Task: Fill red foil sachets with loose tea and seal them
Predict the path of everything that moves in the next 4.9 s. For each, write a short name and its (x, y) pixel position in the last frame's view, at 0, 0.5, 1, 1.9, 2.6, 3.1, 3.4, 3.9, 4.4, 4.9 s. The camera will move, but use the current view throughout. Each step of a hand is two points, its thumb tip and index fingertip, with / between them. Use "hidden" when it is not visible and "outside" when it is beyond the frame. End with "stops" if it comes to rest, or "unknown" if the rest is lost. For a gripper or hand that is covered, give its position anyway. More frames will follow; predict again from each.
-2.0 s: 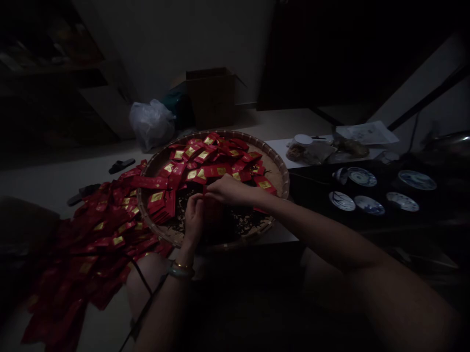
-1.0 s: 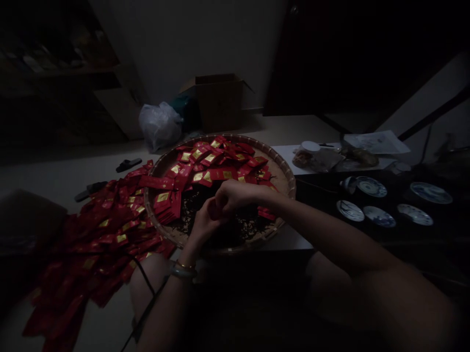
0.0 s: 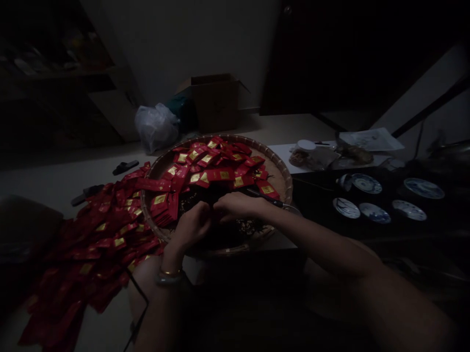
red foil sachet: (211, 217) (216, 221) (218, 220) (221, 226) (216, 223) (213, 218) (215, 213) (217, 215) stops
black corded heat sealer: (264, 200) (264, 200) (264, 200) (264, 200) (264, 200) (264, 200) (261, 199) (243, 201) (233, 203) (233, 201)
left hand: (208, 219)/(210, 211) (212, 224)/(214, 222) (215, 223)/(221, 224) (215, 227)/(221, 227) (213, 215)/(216, 213) (226, 220)/(221, 216) (228, 220)/(225, 215) (229, 222)/(227, 216) (231, 229)/(228, 220) (231, 228)/(227, 220)
right hand: (221, 221)/(217, 215) (230, 214)/(230, 214) (225, 226)/(220, 222) (231, 227)/(223, 213) (218, 215)/(217, 212) (214, 201)/(215, 205) (254, 204)/(256, 193) (239, 210)/(233, 196) (227, 210)/(223, 202) (228, 207)/(224, 200)

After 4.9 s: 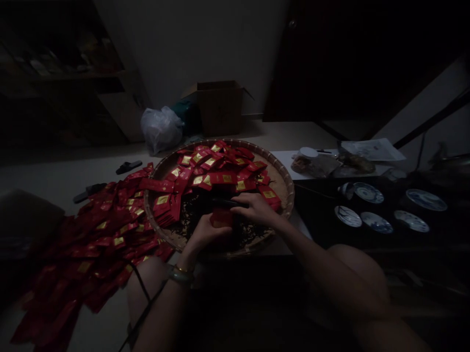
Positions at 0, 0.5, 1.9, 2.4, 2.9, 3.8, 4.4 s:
red foil sachet: (221, 219) (223, 220) (218, 229) (212, 192) (208, 174) stops
red foil sachet: (157, 185) (157, 185) (157, 185) (157, 185) (157, 185) (163, 187) (214, 216)
black corded heat sealer: (236, 203) (236, 204) (263, 206) stops
left hand: (232, 231)/(229, 223) (233, 232)/(229, 224) (214, 207)/(214, 218) (186, 202)/(190, 196) (200, 209)/(202, 202) (170, 202)/(164, 202) (199, 210)/(202, 206)
right hand: (231, 210)/(227, 202) (231, 209)/(228, 202) (219, 210)/(220, 212) (222, 177)/(222, 174) (229, 210)/(225, 207) (230, 224)/(225, 219) (227, 205)/(228, 186)

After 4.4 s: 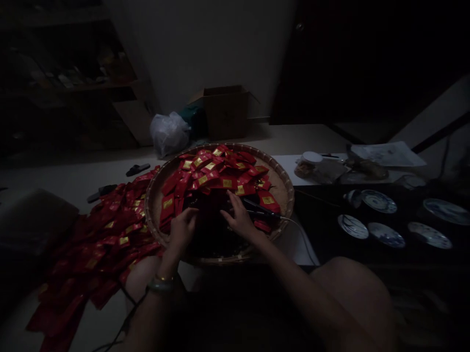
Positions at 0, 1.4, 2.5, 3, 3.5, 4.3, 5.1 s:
red foil sachet: (208, 221) (207, 230) (211, 229) (217, 225) (213, 234) (199, 225) (199, 219)
small dark tea scoop dish: hidden hidden hidden hidden (211, 201) (212, 200) (213, 189)
left hand: (194, 214)/(199, 211) (208, 219)/(213, 220) (208, 221)/(213, 220) (216, 234)/(222, 216) (216, 236)/(219, 224) (203, 232)/(202, 218) (206, 224)/(201, 212)
right hand: (222, 211)/(224, 192) (218, 216)/(210, 203) (208, 242)/(216, 239) (217, 215)/(207, 228) unknown

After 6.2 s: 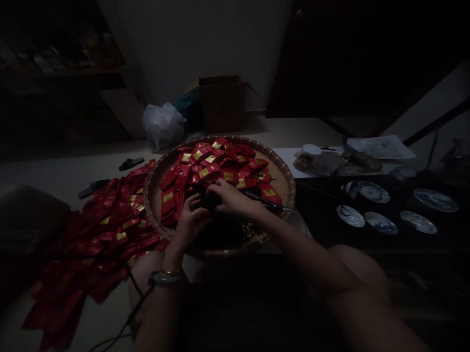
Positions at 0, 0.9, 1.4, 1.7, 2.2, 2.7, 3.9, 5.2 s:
red foil sachet: (203, 211) (203, 212) (199, 213) (202, 215) (206, 220) (207, 217) (206, 217) (208, 221)
left hand: (209, 218)/(209, 216) (209, 216)/(209, 215) (206, 212)/(205, 213) (206, 214)/(202, 210) (211, 228)/(209, 218) (213, 227)/(209, 219) (202, 212)/(204, 209) (208, 222)/(206, 217)
right hand: (216, 210)/(207, 198) (213, 207)/(206, 211) (207, 207)/(196, 200) (211, 223)/(208, 218) (215, 227)/(210, 225) (213, 215)/(207, 216) (214, 206)/(207, 207) (215, 222)/(211, 216)

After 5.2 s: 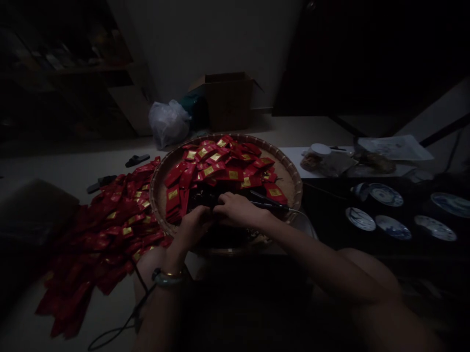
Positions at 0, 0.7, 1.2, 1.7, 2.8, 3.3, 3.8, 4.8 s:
black corded heat sealer: (268, 204) (268, 204) (268, 204) (268, 204) (265, 201) (263, 206) (230, 214) (233, 205)
left hand: (212, 220)/(211, 215) (212, 219)/(205, 207) (212, 219)/(212, 209) (211, 214)/(210, 212) (224, 219)/(221, 213) (224, 219)/(221, 214) (228, 225)/(226, 221) (228, 232)/(223, 224)
right hand: (219, 220)/(215, 214) (219, 216)/(214, 210) (219, 217)/(211, 204) (215, 212)/(212, 210) (260, 204)/(259, 194) (256, 214)/(254, 199) (223, 221)/(220, 208) (225, 210)/(225, 206)

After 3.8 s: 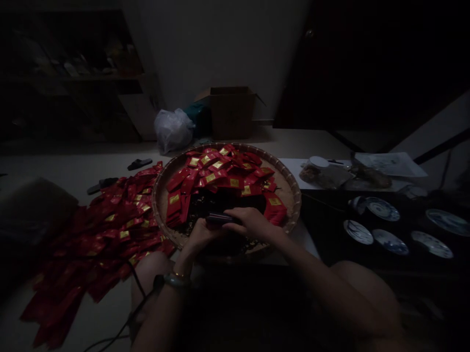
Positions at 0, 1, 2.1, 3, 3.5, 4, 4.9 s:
red foil sachet: (215, 227) (221, 226) (220, 217) (224, 220) (223, 218) (220, 224) (223, 226)
black corded heat sealer: (231, 220) (235, 211) (264, 208) (267, 214) stops
left hand: (228, 231)/(226, 227) (228, 239)/(223, 230) (221, 223)/(224, 206) (224, 220)/(223, 216) (214, 214)/(215, 212) (214, 216)/(214, 213) (213, 221)/(216, 221)
right hand: (224, 227)/(221, 214) (226, 216)/(226, 212) (247, 213)/(247, 203) (229, 212)/(230, 215) (230, 209)/(229, 211) (228, 219)/(223, 218) (232, 224)/(225, 224)

